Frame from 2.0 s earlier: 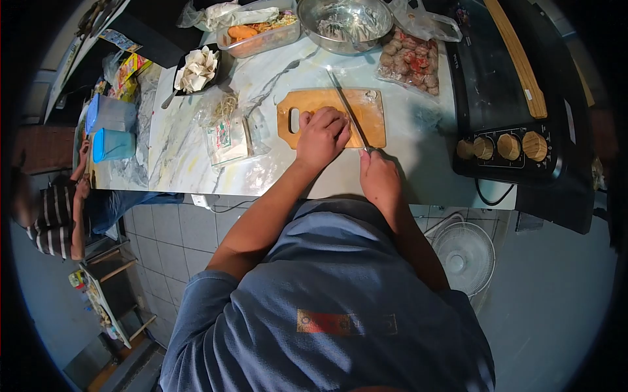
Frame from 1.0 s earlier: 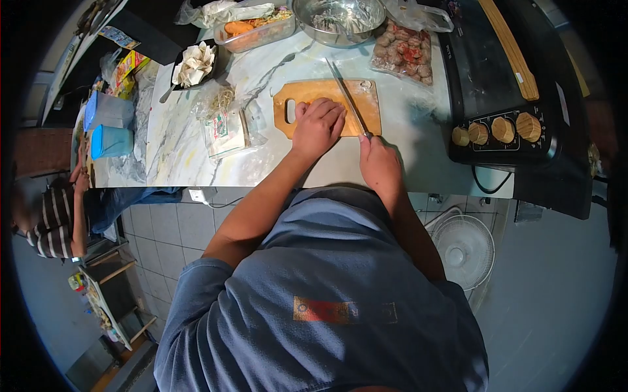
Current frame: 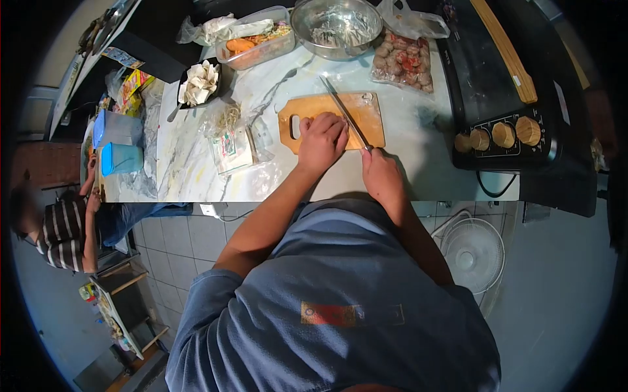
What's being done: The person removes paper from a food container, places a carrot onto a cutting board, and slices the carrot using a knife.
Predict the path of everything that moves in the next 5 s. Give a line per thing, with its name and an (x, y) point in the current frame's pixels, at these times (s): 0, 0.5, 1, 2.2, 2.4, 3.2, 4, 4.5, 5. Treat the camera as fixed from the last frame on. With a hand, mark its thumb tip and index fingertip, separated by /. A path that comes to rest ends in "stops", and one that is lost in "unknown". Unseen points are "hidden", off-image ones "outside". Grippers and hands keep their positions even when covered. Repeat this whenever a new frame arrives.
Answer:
kitchen knife: (350, 121) (357, 122) (354, 131) (358, 130) (355, 129) (350, 124) stops
left hand: (345, 127)/(344, 123) (349, 131)/(349, 120) (361, 134)/(353, 116) (338, 134)/(341, 123) (339, 133)/(340, 124) (343, 132)/(343, 126) stops

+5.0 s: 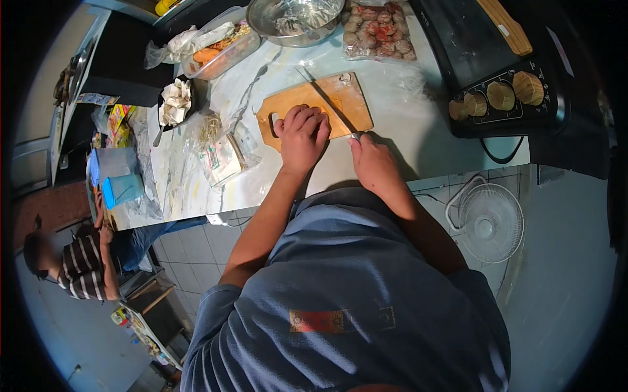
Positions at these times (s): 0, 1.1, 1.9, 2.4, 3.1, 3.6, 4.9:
left hand: (326, 120)/(323, 114) (321, 121)/(317, 111) (323, 120)/(319, 111) (323, 120)/(319, 111) (320, 123)/(319, 109) (321, 115)/(326, 100) (319, 122)/(318, 115)

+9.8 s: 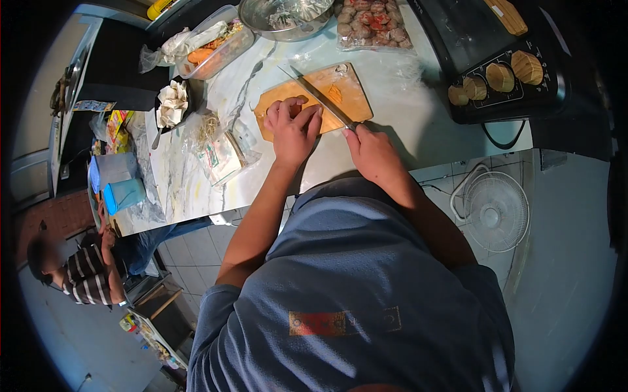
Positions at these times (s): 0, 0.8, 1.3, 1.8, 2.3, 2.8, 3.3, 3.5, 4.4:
carrot piece: (314, 104) (313, 105) (317, 101) (304, 105) (290, 110) (286, 108) (313, 105) stops
left hand: (319, 113)/(317, 107) (319, 113)/(317, 108) (324, 113)/(323, 103) (327, 105)/(324, 94) (276, 104)/(273, 92) (289, 114)/(279, 103) (315, 111)/(304, 99) (318, 114)/(308, 100) (315, 116)/(304, 105)
right hand: (347, 129)/(357, 137) (346, 130)/(356, 137) (357, 126)/(369, 130) (355, 128)/(368, 129) (351, 128)/(362, 135) (349, 130)/(361, 140) (357, 126)/(367, 136) (357, 128)/(367, 139) (348, 132)/(357, 140)

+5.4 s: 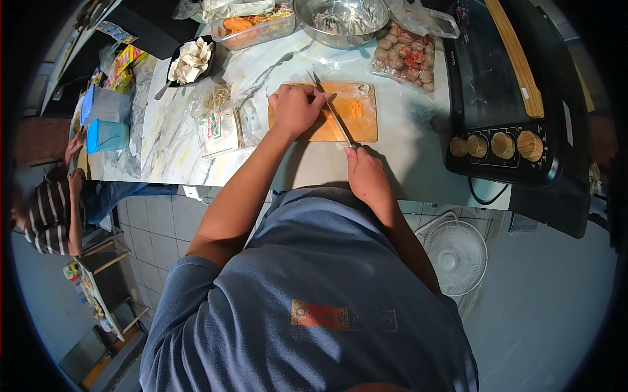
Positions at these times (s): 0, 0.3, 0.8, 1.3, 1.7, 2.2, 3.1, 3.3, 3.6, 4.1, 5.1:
kitchen knife: (336, 115) (338, 119) (349, 114) (349, 116) (344, 110) (344, 112) (345, 113) (344, 113) (345, 114) (346, 114) (350, 115)
left hand: (329, 95)/(317, 99) (324, 106)/(317, 101) (330, 126)/(322, 108) (331, 117)/(328, 104) (337, 128)/(334, 118) (337, 125)/(338, 116) (337, 125)/(339, 117) (338, 125)/(338, 117) (338, 125)/(339, 117) (337, 125)/(338, 118) (341, 119)/(345, 110)
right hand: (350, 147)/(356, 158) (352, 151)/(357, 161) (362, 149)/(365, 161) (362, 150)/(365, 162) (359, 148)/(361, 159) (357, 146)/(359, 157) (354, 146)/(359, 155) (353, 147)/(358, 156) (353, 147)/(358, 157) (355, 143)/(360, 156) (362, 146)/(373, 153)

